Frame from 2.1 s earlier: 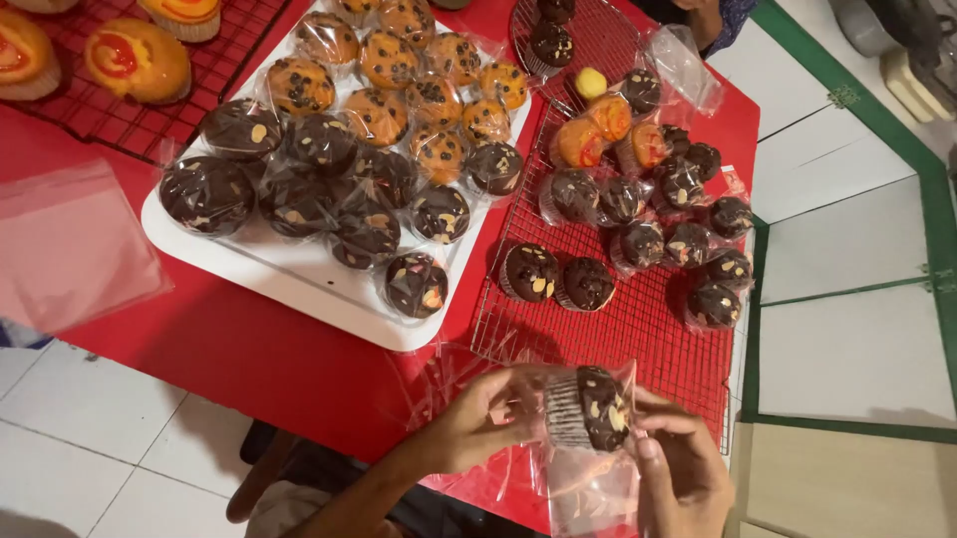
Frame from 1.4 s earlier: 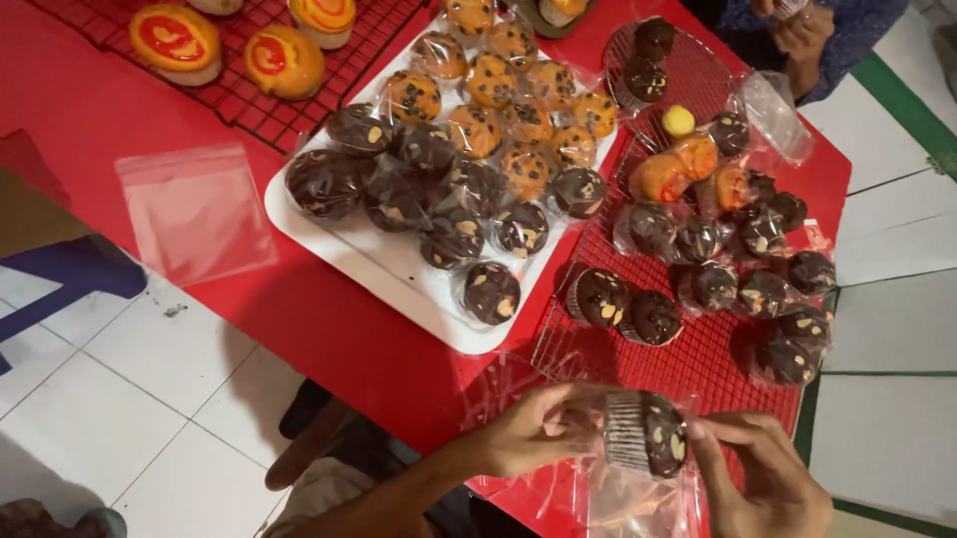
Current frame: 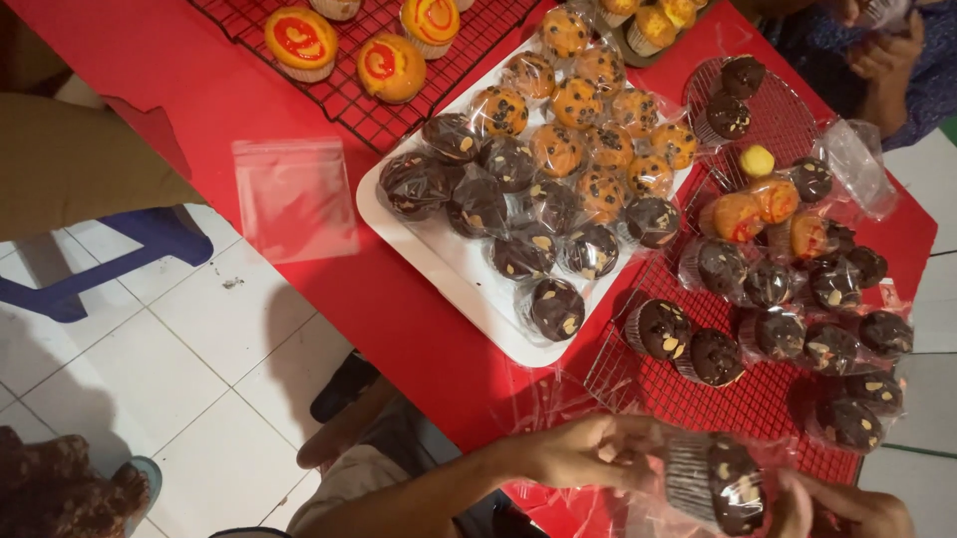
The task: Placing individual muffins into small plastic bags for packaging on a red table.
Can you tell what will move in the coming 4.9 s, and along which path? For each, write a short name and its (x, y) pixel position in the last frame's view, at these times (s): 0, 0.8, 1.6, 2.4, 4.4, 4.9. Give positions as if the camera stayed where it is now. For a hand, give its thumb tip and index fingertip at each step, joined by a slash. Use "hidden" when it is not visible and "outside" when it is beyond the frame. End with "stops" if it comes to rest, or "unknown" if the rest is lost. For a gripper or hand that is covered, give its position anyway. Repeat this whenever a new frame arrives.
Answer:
chocolate almond muffin: (716, 481) (714, 449) (711, 477) (704, 465) (666, 443) (623, 415)
clear plastic bag: (721, 478) (718, 447) (727, 477) (724, 467) (677, 448) (642, 455)
left hand: (645, 491)/(676, 459) (632, 403)/(681, 439) (640, 467)/(700, 440) (636, 446)/(691, 427) (614, 416)/(658, 399) (589, 387)/(639, 399)
right hand: (775, 492)/(773, 474) (779, 463)/(765, 435) (783, 470)/(782, 477) (788, 454)/(784, 454) unknown

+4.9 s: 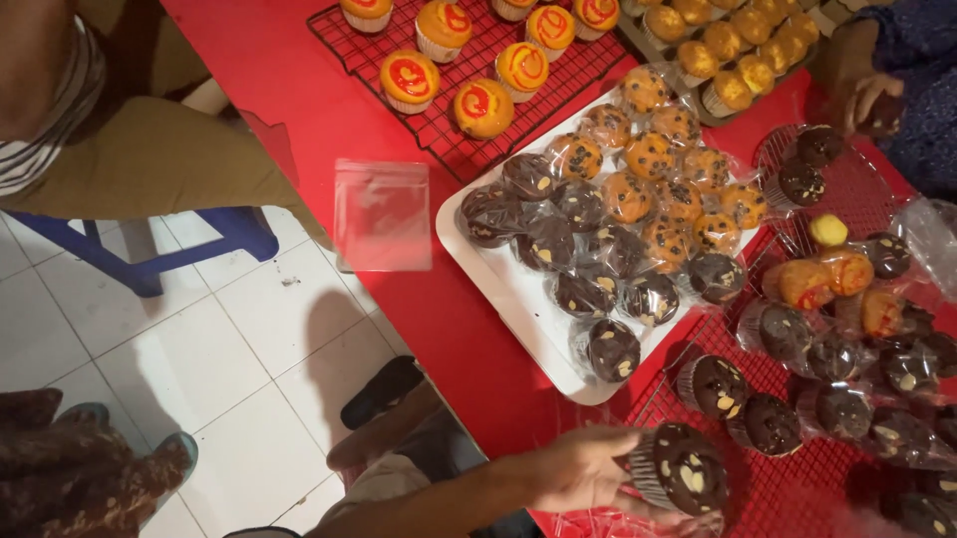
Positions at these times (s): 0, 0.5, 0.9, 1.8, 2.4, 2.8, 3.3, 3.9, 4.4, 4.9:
chocolate almond muffin: (679, 468) (653, 448) (673, 471) (805, 500) stops
clear plastic bag: (693, 513) (666, 515) outside (710, 502) (729, 517) (738, 503) outside outside outside outside
left hand: (643, 433)/(690, 455) (604, 418)/(666, 428) (623, 438)/(660, 435) outside (696, 475)/(712, 488) (689, 451)/(705, 467) outside/(736, 474) (698, 502)/(690, 503) outside/(714, 497) (661, 523)/(669, 487)

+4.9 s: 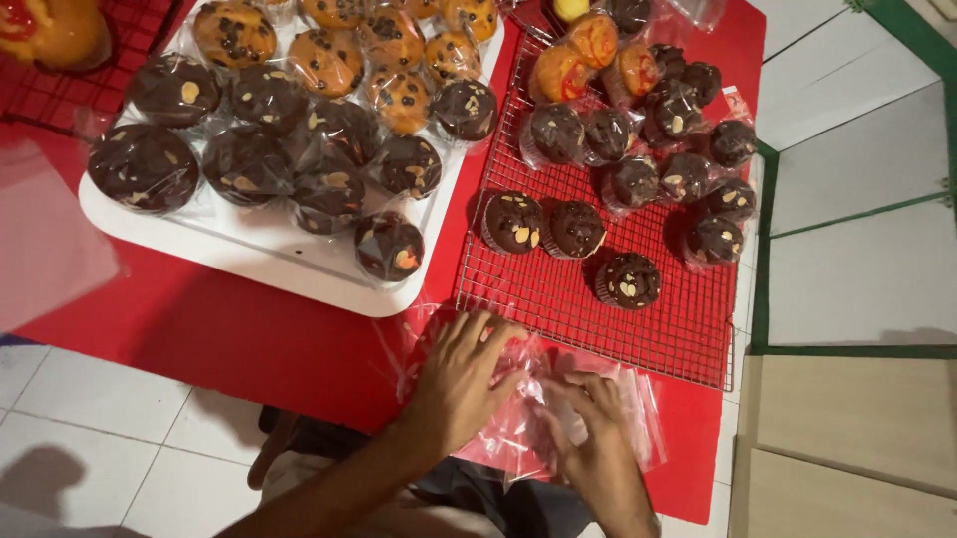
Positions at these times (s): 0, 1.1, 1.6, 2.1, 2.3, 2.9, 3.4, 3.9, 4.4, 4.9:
chocolate almond muffin: (715, 241) (724, 249) (756, 319) (543, 408) (589, 366) (545, 408) (547, 408) (576, 408) (595, 396) (599, 394)
clear plastic bag: (710, 245) (722, 252) (752, 322) (548, 404) (595, 361) (542, 404) (546, 404) (576, 405) (580, 399) (578, 393)
left hand: (526, 373)/(519, 339) (493, 382)/(493, 370) (500, 380)/(501, 365) (523, 448)/(527, 391) (505, 423)/(496, 394) (501, 371)/(522, 363) (504, 375)/(507, 382) (528, 472)/(535, 402) (473, 432)/(497, 443) (511, 402)/(517, 390)
right hand: (540, 418)/(542, 384) (691, 246)/(745, 247) (735, 294)/(739, 317) unknown

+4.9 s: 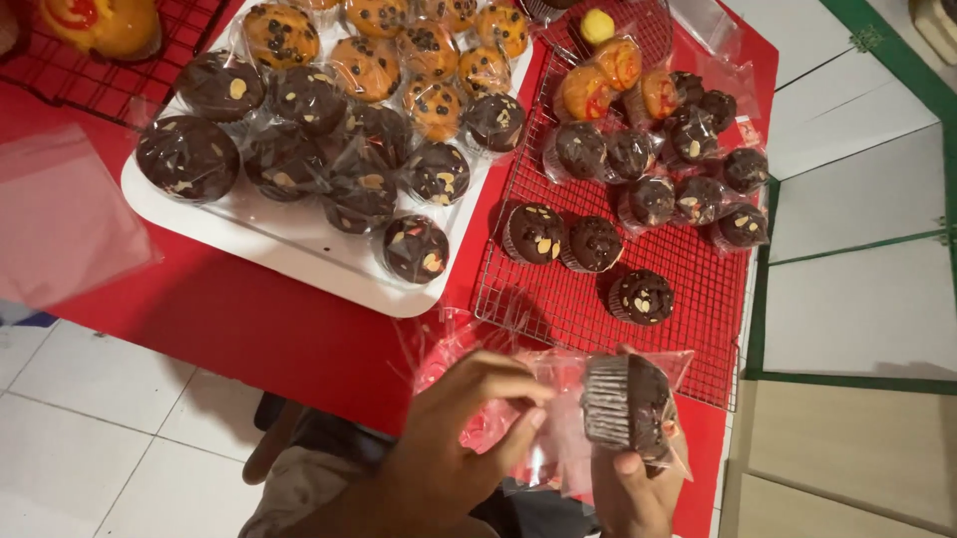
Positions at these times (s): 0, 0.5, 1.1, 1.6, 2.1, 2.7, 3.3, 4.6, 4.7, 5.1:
chocolate almond muffin: (628, 403) (606, 417) (585, 427) (572, 423) (568, 419) (578, 421) (583, 418) (582, 443) stops
clear plastic bag: (613, 400) (599, 419) (578, 425) (567, 424) (563, 419) (573, 418) (579, 416) (587, 436) stops
left hand: (541, 407)/(549, 395) (544, 419)/(561, 397) (535, 433)/(548, 403) (528, 427)/(549, 394) (530, 422)/(553, 391) (542, 422)/(568, 391) (528, 415)/(543, 386) (535, 409)/(557, 416) (526, 407)/(539, 401) (534, 412)/(549, 433)
right hand: (625, 464)/(632, 362) (577, 465)/(616, 375) (557, 484)/(594, 376) (603, 481)/(598, 368) (607, 415)/(604, 373) (625, 410)/(626, 380) (624, 406)/(631, 374) (636, 441)/(658, 405) (632, 455)/(665, 424) (613, 447)/(643, 428)

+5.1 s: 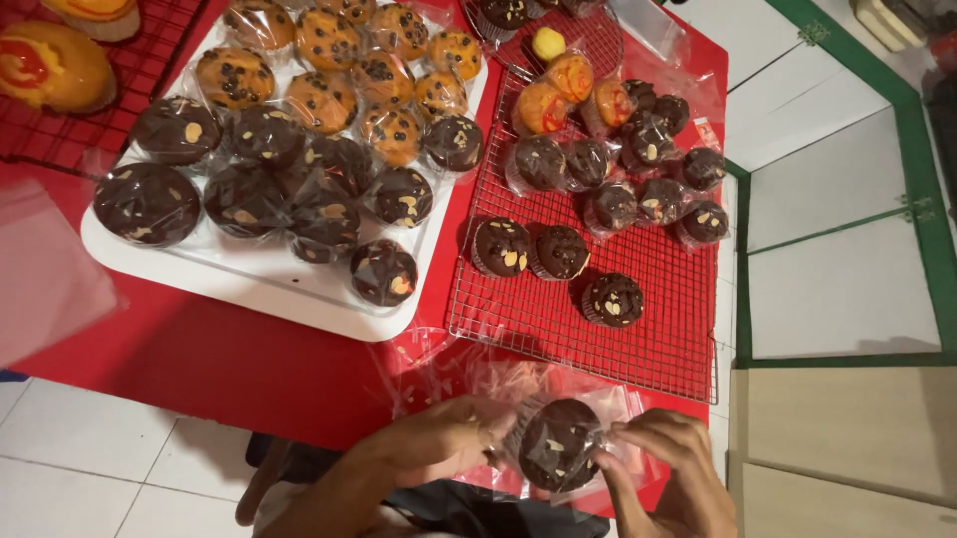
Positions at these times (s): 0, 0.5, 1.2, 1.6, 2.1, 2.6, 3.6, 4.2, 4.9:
chocolate almond muffin: (558, 444) (557, 448) (547, 423) (516, 376) (530, 353) (580, 382) (674, 275) stops
chocolate almond muffin: (704, 223) (704, 223) (704, 223) (704, 223) (704, 223) (704, 223) (704, 223) (704, 223) (739, 221)
clear plastic bag: (565, 441) (565, 444) (626, 441) (647, 417) (558, 424) (617, 392) stops
clear plastic bag: (700, 227) (700, 227) (700, 227) (700, 227) (700, 227) (700, 227) (700, 227) (700, 227) (732, 224)
left hand: (512, 424)/(529, 444) (513, 429)/(527, 440) (508, 400)/(524, 422) (476, 355)/(513, 363) (488, 334)/(548, 343) (528, 375)/(567, 382) (558, 476)/(562, 411) (573, 481)/(578, 422) (546, 461)/(558, 420)
right hand: (587, 453)/(613, 431) (607, 455)/(602, 443) (732, 510)/(722, 453) (729, 408)/(731, 402) (589, 399)/(605, 366) (539, 440)/(639, 343) (644, 286)/(703, 264) (732, 242)/(764, 234) (716, 225)/(740, 212)

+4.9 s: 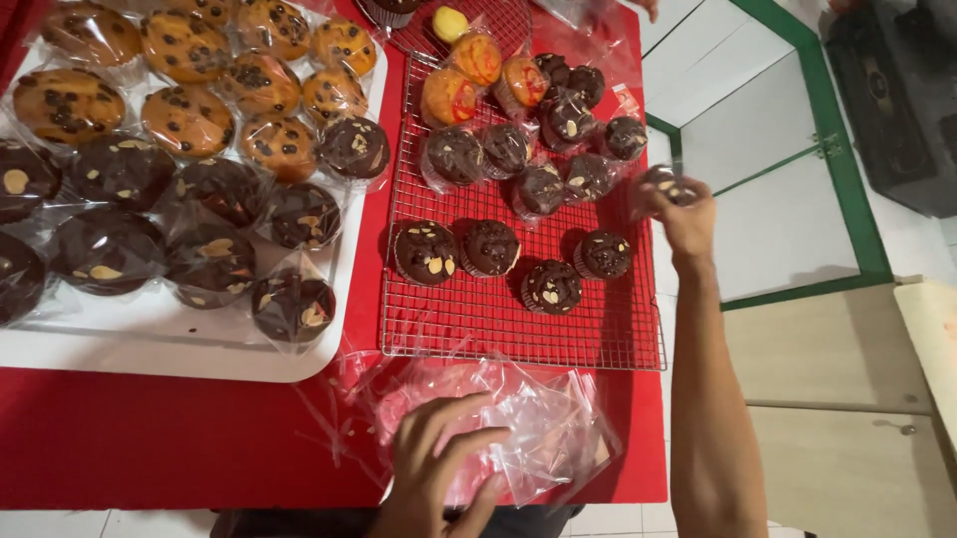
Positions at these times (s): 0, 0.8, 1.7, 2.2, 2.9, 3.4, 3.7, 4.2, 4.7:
chocolate almond muffin: (664, 190) (567, 414) (561, 432) (561, 482) (560, 454) (546, 452) (549, 442) (543, 437) (575, 417)
clear plastic bag: (658, 193) (564, 410) (544, 438) (559, 478) (551, 456) (543, 456) (542, 446) (532, 441) (550, 429)
left hand: (497, 479)/(504, 434) (555, 492)/(526, 441) (483, 435)/(488, 429) (517, 447)/(541, 410) (503, 445)/(517, 456) (508, 464)/(509, 461) (492, 487)/(497, 466) (508, 482)/(519, 466) (471, 458)/(488, 434)
right hand: (644, 195)/(666, 178) (594, 460)/(571, 366) (573, 491)/(581, 387) (544, 523)/(583, 424) (592, 503)/(572, 400) (583, 495)/(557, 397) (589, 481)/(558, 388) (570, 474)/(545, 391) (597, 460)/(591, 370)

